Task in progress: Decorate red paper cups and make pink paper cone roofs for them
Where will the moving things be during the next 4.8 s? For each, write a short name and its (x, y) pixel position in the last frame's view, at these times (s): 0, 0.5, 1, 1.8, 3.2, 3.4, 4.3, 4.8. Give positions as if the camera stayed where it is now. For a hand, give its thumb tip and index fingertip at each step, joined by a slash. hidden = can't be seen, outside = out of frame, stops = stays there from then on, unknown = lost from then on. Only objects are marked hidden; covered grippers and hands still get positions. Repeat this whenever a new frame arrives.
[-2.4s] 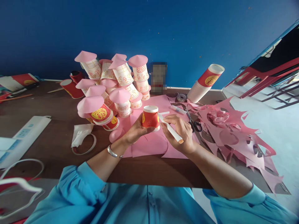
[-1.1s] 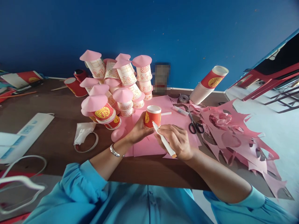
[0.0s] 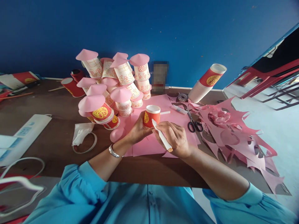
white marker with orange end: (162, 136) (162, 136) (166, 134) (169, 133) (165, 135) (167, 133) (171, 132) (169, 135)
right hand: (157, 130)/(155, 130) (155, 130)/(156, 131) (160, 127)/(159, 128) (161, 125)/(161, 126) (158, 129)/(158, 129) (161, 127)/(159, 126) (163, 126)/(162, 125) (161, 128)/(161, 128)

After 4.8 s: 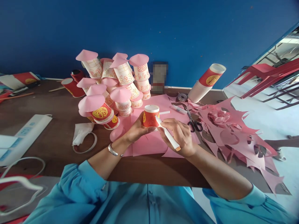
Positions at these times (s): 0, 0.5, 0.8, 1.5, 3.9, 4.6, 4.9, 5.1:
red paper cup with gold emblem: (151, 117) (151, 117) (151, 117) (150, 116) (152, 117) (144, 114) stops
white marker with orange end: (168, 134) (168, 133) (166, 135) (166, 136) (167, 116) (164, 119) (169, 126) (171, 131)
left hand: (157, 127)/(155, 114) (156, 127)/(155, 115) (155, 127)/(153, 115) (154, 126)/(153, 115) (147, 115)/(147, 108) (140, 111)/(142, 108) (140, 110)/(141, 109) (140, 110)/(142, 107)
right hand: (161, 127)/(161, 127) (160, 127)/(160, 127) (160, 129)/(159, 130) (159, 130)/(158, 129) (154, 128)/(158, 111) (159, 123)/(155, 114) (161, 122)/(157, 115) (161, 124)/(160, 123)

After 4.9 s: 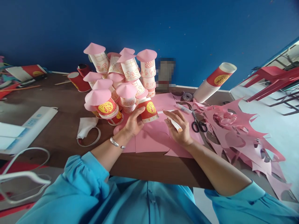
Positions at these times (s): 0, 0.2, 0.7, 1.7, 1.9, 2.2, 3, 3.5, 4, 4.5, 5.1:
white marker with orange end: (175, 124) (176, 129) (166, 144) (167, 142) (167, 142) (167, 142) (167, 143) (169, 143) (167, 145) (165, 144) (166, 140)
left hand: (145, 107)/(146, 106) (146, 107)/(147, 104) (148, 107)/(150, 102) (152, 110)/(153, 104) (151, 110)/(151, 104) (153, 110)/(154, 101) (154, 109)/(155, 108) (152, 110)/(154, 107) (147, 105)/(154, 105) (152, 111)/(152, 100) (151, 110)/(150, 98)
right hand: (166, 120)/(163, 113) (166, 122)/(166, 121) (157, 136)/(155, 135) (158, 134)/(158, 135) (159, 133)/(158, 134) (159, 133)/(158, 135) (159, 134)/(159, 138) (160, 133)/(160, 136) (159, 135)/(158, 137) (158, 136)/(156, 137) (159, 133)/(158, 133)

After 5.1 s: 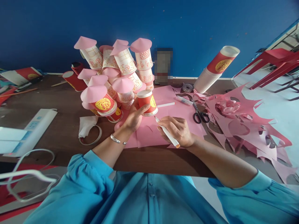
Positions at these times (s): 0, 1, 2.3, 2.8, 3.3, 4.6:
left hand: (150, 104)/(148, 91) (151, 106)/(152, 96) stops

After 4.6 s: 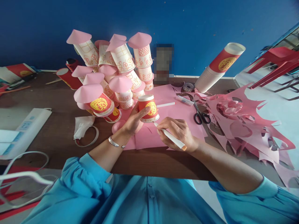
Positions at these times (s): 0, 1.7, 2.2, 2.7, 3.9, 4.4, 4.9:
left hand: (149, 107)/(150, 97) (148, 105)/(151, 99) (150, 108)/(152, 100) (145, 102)/(151, 100) (149, 106)/(151, 99) unknown

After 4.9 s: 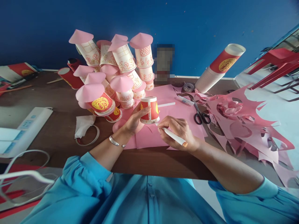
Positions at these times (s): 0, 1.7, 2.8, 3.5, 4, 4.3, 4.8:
left hand: (150, 107)/(151, 98) (147, 103)/(153, 100) (149, 106)/(151, 99) (151, 108)/(154, 104) (152, 109)/(155, 104) (150, 106)/(152, 104) (150, 106)/(153, 102)

